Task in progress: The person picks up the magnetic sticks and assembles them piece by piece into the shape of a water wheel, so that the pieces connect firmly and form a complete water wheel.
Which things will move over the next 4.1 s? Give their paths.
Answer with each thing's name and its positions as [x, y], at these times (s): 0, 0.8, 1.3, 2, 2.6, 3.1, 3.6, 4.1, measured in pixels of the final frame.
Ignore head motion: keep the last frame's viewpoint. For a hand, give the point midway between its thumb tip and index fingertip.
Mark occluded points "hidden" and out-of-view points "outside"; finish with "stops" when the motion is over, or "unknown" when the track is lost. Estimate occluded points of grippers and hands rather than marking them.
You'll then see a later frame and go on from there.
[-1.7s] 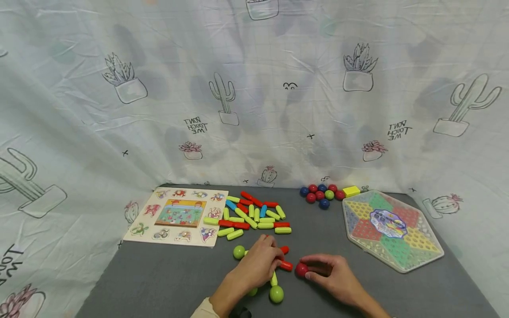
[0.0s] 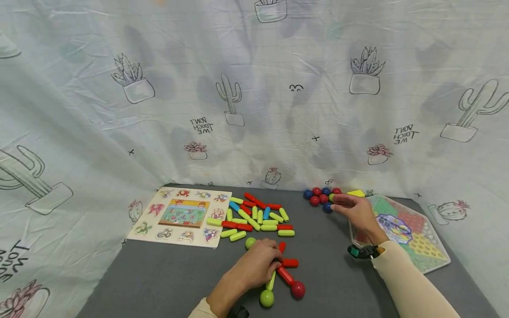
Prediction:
red magnetic ball: [297, 290] [291, 295] [290, 295] [290, 296] [287, 297] [274, 303] [266, 303] [265, 304]
blue magnetic ball: [328, 208] [321, 224] [308, 268] [305, 270] [303, 273] [298, 285] [294, 292] [293, 294]
left hand: [280, 268] [284, 269] [289, 274] [292, 274] [277, 267] [275, 269] stops
right hand: [331, 203] [322, 223] [308, 268] [304, 271] [320, 243] [350, 202] [348, 196] [340, 199]

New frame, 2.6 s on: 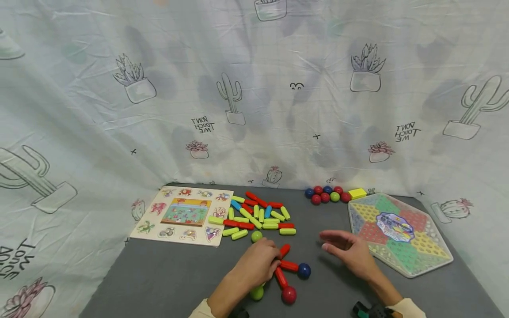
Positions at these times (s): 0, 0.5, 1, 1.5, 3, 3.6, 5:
magnetic stick-and-ball wheel assembly: [276, 267] [274, 266] [273, 266] [273, 267] [270, 273] [270, 272] [293, 275]
red magnetic ball: [289, 295] [276, 301] [268, 301] [267, 302] [263, 302] [261, 304] [304, 312]
blue magnetic ball: [304, 271] [299, 283] [295, 291] [295, 292] [291, 297] [291, 297] hidden
red magnetic ball: [345, 197] [345, 197] [345, 197] [341, 199] [309, 261] [301, 264] [317, 260]
left hand: [278, 266] [277, 267] [277, 269] [277, 270] [287, 272] [289, 270] [292, 277]
right hand: [321, 241] [351, 201] [350, 195] [341, 198] [311, 262] [301, 264] [306, 286]

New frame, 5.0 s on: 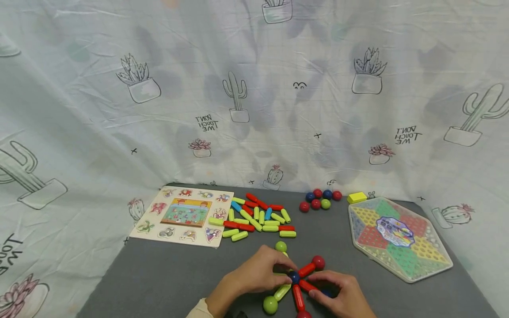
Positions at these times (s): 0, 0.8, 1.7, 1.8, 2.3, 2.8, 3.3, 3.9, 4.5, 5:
red magnetic ball: [318, 262] [319, 262] [318, 261] [318, 260] [315, 257] [312, 254] [309, 252] [303, 249] [296, 249] [296, 248]
lime green magnetic stick: [239, 236] [241, 235] [263, 248] [266, 254] [265, 264] [265, 268] [268, 274] [277, 290] [273, 295] [272, 293]
lime green magnetic stick: [231, 233] [231, 233] [231, 233] [231, 233] [231, 233] [231, 233] [231, 233] [231, 233] [232, 232] [255, 245]
left hand: [293, 279] [241, 235] [262, 246] [265, 250] [265, 265] [265, 268] [270, 266] [254, 255] [234, 236] [255, 244]
right hand: [306, 289] [306, 287] [306, 283] [302, 281] [281, 266] [273, 268] [289, 282] [298, 284] [293, 286] [293, 282]

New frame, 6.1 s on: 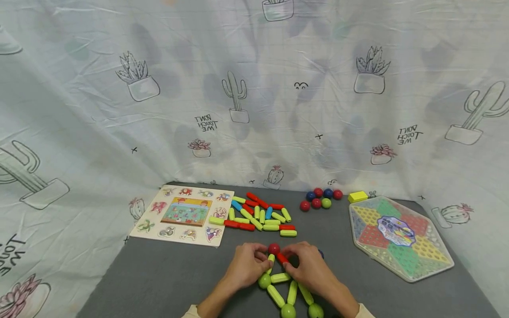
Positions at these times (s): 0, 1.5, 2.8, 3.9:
blue magnetic ball: [321, 254] [310, 249] [305, 247] [281, 249]
red magnetic ball: [274, 250] [274, 269] [272, 270] [270, 280]
lime green magnetic stick: [276, 296] [303, 312] [303, 311] [309, 311]
lime green magnetic stick: [270, 263] [278, 287] [278, 288] [280, 294]
red magnetic stick: [247, 227] [248, 227] [277, 255] [275, 261]
left hand: [269, 260] [247, 228] [279, 253] [275, 273]
right hand: [281, 264] [297, 282] [295, 280] [285, 263]

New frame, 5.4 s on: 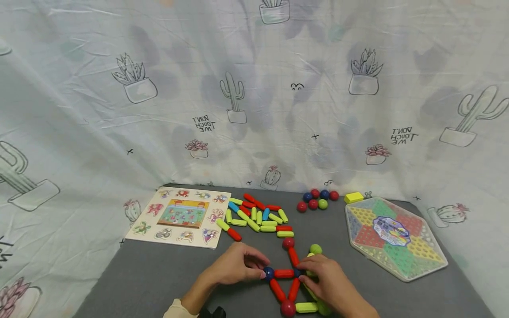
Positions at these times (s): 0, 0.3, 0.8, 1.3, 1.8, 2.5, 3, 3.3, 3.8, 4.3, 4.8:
red magnetic ball: [289, 243] [288, 243] [288, 243] [288, 244] [289, 244] [289, 244] [288, 243] [288, 243] [288, 243] [286, 244] [278, 248]
red magnetic stick: [235, 235] [235, 236] [235, 237] [241, 229] [248, 228] [251, 252] [256, 246] [255, 237] [275, 255] [274, 259] [270, 263]
left hand: [264, 271] [243, 242] [236, 237] [241, 230] [250, 230] [244, 254] [256, 252] [255, 243] [275, 257] [273, 264] [269, 268]
right hand: [297, 277] [297, 277] [296, 279] [296, 279] [296, 278] [296, 278] [296, 278] [296, 278] [296, 277] [290, 268] [286, 268]

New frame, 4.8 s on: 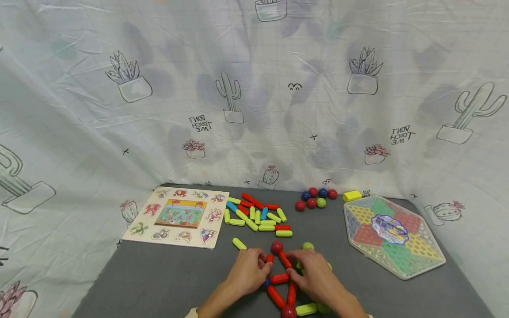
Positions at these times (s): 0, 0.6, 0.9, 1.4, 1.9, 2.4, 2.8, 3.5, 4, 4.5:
magnetic stick-and-ball wheel assembly: [293, 276] [293, 278] [295, 280] [304, 279] [306, 279] [305, 279] [304, 278] [301, 278] [299, 278] [304, 277]
red magnetic ball: [277, 248] [273, 252] [273, 253] [273, 273] [274, 273] [273, 274] [273, 273] [271, 278] [271, 282] [280, 299]
blue magnetic ball: [266, 283] [265, 285] [268, 290] [289, 311] [290, 312] [289, 311] [288, 310] [291, 312] [294, 313] [315, 315]
red magnetic stick: [276, 297] [275, 299] [279, 303] [309, 313] [309, 314] [308, 313] [307, 312] [311, 312] [312, 312] hidden
red magnetic stick: [269, 263] [269, 264] [271, 268] [281, 291] [281, 292] [281, 292] [280, 291] [280, 295] [281, 297] [298, 309]
lime green magnetic stick: [239, 244] [239, 244] [239, 244] [239, 244] [239, 244] [250, 247] [274, 254] [276, 260] [276, 264] [278, 278]
left hand: [268, 268] [268, 267] [273, 263] [268, 274] [241, 242] [252, 248] [272, 254] [277, 262] [276, 259] [279, 268]
right hand: [284, 268] [283, 272] [290, 279] [300, 282] [301, 283] [300, 283] [299, 282] [293, 271] [289, 273] [298, 279]

